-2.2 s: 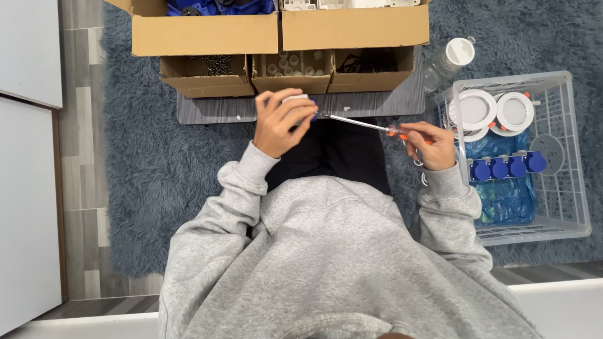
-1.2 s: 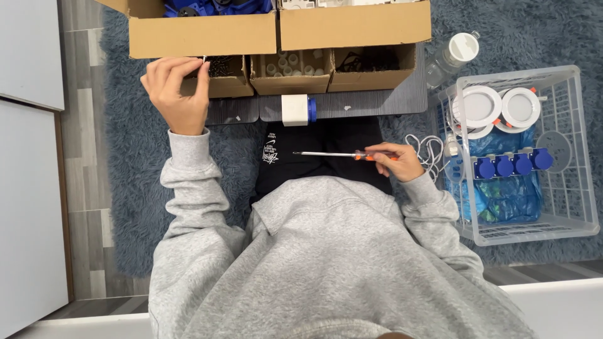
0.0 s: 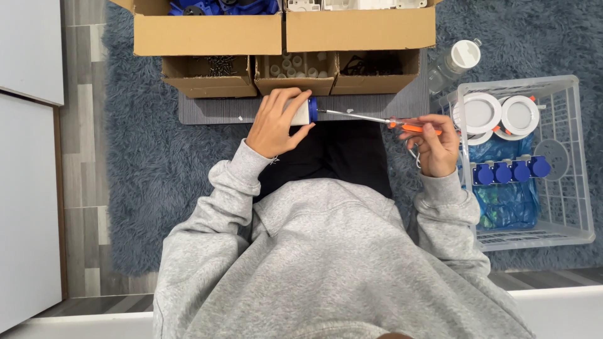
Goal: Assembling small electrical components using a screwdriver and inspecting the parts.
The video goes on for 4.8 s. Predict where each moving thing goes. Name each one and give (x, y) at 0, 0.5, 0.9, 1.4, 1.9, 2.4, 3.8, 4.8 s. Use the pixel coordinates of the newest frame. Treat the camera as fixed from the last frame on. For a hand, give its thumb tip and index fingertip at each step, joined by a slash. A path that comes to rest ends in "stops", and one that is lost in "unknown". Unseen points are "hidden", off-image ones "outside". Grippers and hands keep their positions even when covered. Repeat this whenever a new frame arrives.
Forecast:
orange-handled screwdriver: (383, 121) (378, 123) (376, 124) (374, 123) (373, 122) (373, 124) (371, 125) (378, 126)
left hand: (311, 122)/(310, 91) (317, 127)/(313, 114) stops
right hand: (431, 125)/(425, 118) (427, 124)/(420, 118) (422, 123)/(415, 117) (419, 123)/(412, 116) (420, 121)/(413, 116) (410, 117)/(401, 117) (397, 129)/(398, 119) (406, 132)/(406, 125)

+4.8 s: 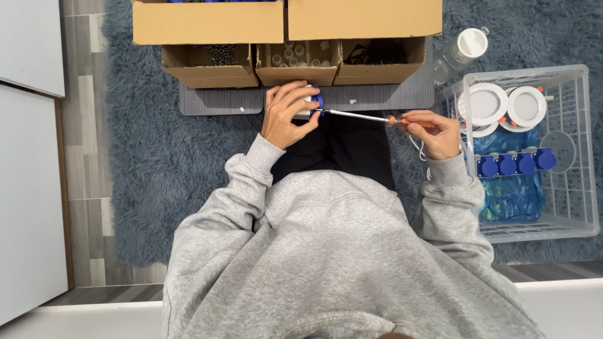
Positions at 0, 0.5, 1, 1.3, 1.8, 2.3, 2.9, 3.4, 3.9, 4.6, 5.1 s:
orange-handled screwdriver: (381, 119) (382, 125) (350, 150) (328, 167) (323, 170) (323, 168) (324, 169) (324, 169) (333, 171) stops
blue socket with hinged lid: (318, 100) (318, 98) (315, 104) (315, 104) (315, 104) (313, 104) (310, 103) (298, 102) (314, 135) (324, 121) (315, 169)
left hand: (319, 111)/(318, 107) (320, 112)/(326, 111) (272, 90)/(275, 90) (227, 66)/(227, 65) (219, 62)/(215, 68) (305, 123)/(319, 101) (306, 121)/(319, 101) (297, 118)/(308, 96) (324, 148)/(319, 133) (334, 133)/(328, 121) (274, 297)/(296, 288)
right hand: (409, 125)/(410, 118) (411, 131)/(411, 125) (383, 148)/(380, 144) (352, 165)/(349, 158) (344, 174)/(339, 166) (340, 175)/(333, 164) (341, 176)/(335, 166) (341, 176)/(336, 167) (347, 141)/(343, 128) (392, 80)/(383, 79) (396, 76)/(399, 56)

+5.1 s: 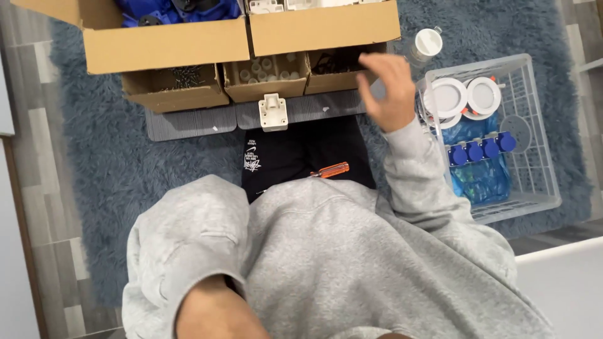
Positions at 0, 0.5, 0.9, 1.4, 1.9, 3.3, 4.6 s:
orange-handled screwdriver: (315, 174) (315, 174) (316, 176) (344, 153) (340, 160) (329, 167) (327, 172)
blue socket with hinged lid: (294, 176) (290, 240) (287, 305) (257, 143) (268, 153) stops
left hand: (269, 311)/(291, 299) (277, 324)/(289, 305) (277, 335)/(281, 306) (246, 141)/(257, 131) (282, 144)/(282, 140) (280, 140)/(279, 148) (282, 138)/(278, 145)
right hand: (362, 77)/(362, 58) (335, 159)/(333, 145) (325, 179)/(326, 170) (361, 166)/(359, 150) (357, 166)/(358, 157) (346, 179)/(347, 167) (344, 181)/(340, 175)

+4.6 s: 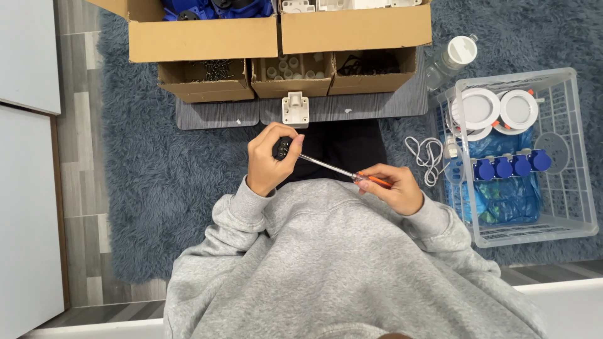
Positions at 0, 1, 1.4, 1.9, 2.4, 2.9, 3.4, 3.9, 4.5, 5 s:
orange-handled screwdriver: (344, 171) (337, 170) (336, 172) (332, 171) (329, 173) (332, 173) (328, 166) (306, 128) stops
blue socket with hinged lid: (285, 148) (278, 145) (277, 144) (276, 142) (273, 144) (273, 146) (266, 139) (304, 153) (316, 160) (317, 161)
left hand: (302, 134)/(297, 141) (296, 129)/(290, 138) (295, 130)/(289, 138) (294, 125)/(287, 137) (291, 126)/(284, 138) (291, 129)/(285, 141) (295, 144)/(274, 122) (298, 139)/(314, 139) (295, 137)/(321, 148) (297, 139)/(318, 161)
right hand: (360, 182)/(357, 176) (353, 182)/(351, 173) (355, 184)/(355, 173) (351, 182)/(351, 172) (347, 185)/(344, 177) (348, 181)/(343, 177) (344, 171)/(342, 161) (319, 169)/(322, 133) (323, 178)/(313, 143) (347, 140)/(327, 151)

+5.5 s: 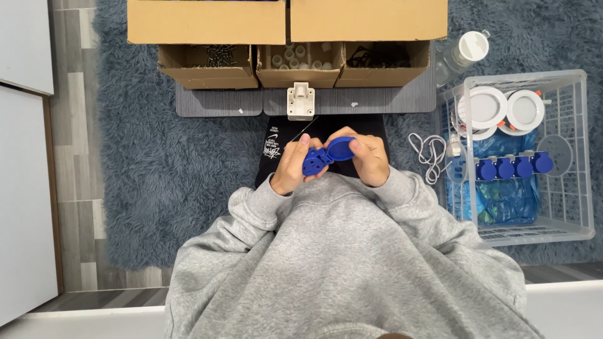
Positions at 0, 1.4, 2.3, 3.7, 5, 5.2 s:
left hand: (305, 137)/(324, 161) (308, 142)/(325, 159) (310, 143)/(326, 160) (312, 146)/(331, 162) (314, 146)/(333, 153) (310, 142)/(330, 148)
right hand: (355, 138)/(333, 147) (352, 176)/(324, 150) (361, 136)/(335, 147) (365, 141)/(333, 147) (321, 187)/(325, 152) (343, 179)/(327, 149)

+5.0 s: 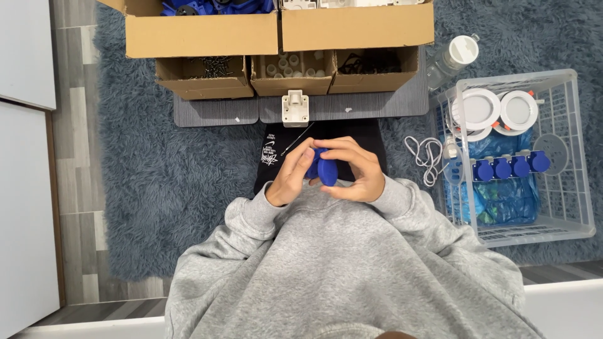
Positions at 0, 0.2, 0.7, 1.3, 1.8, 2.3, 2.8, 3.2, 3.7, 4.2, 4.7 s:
blue socket with hinged lid: (321, 167) (320, 164) (322, 164) (319, 150) (317, 154) (316, 154) (320, 150) (317, 152) stops
left hand: (310, 150)/(329, 156) (306, 146)/(326, 152) (306, 145)/(324, 149) (322, 163)/(324, 135) (329, 167)/(322, 134) (312, 151)/(317, 134) (325, 164)/(320, 134) (318, 155)/(319, 129) (324, 164)/(321, 134) (325, 165)/(318, 128) (319, 166)/(318, 134)
right hand: (318, 190)/(320, 155) (338, 182)/(323, 152) (318, 187)/(320, 152) (319, 177)/(328, 140) (328, 153)/(325, 135) (327, 156)/(325, 144) (334, 151)/(329, 130) (324, 159)/(325, 139) (330, 159)/(325, 142) (324, 159)/(324, 138) (337, 168)/(340, 157)

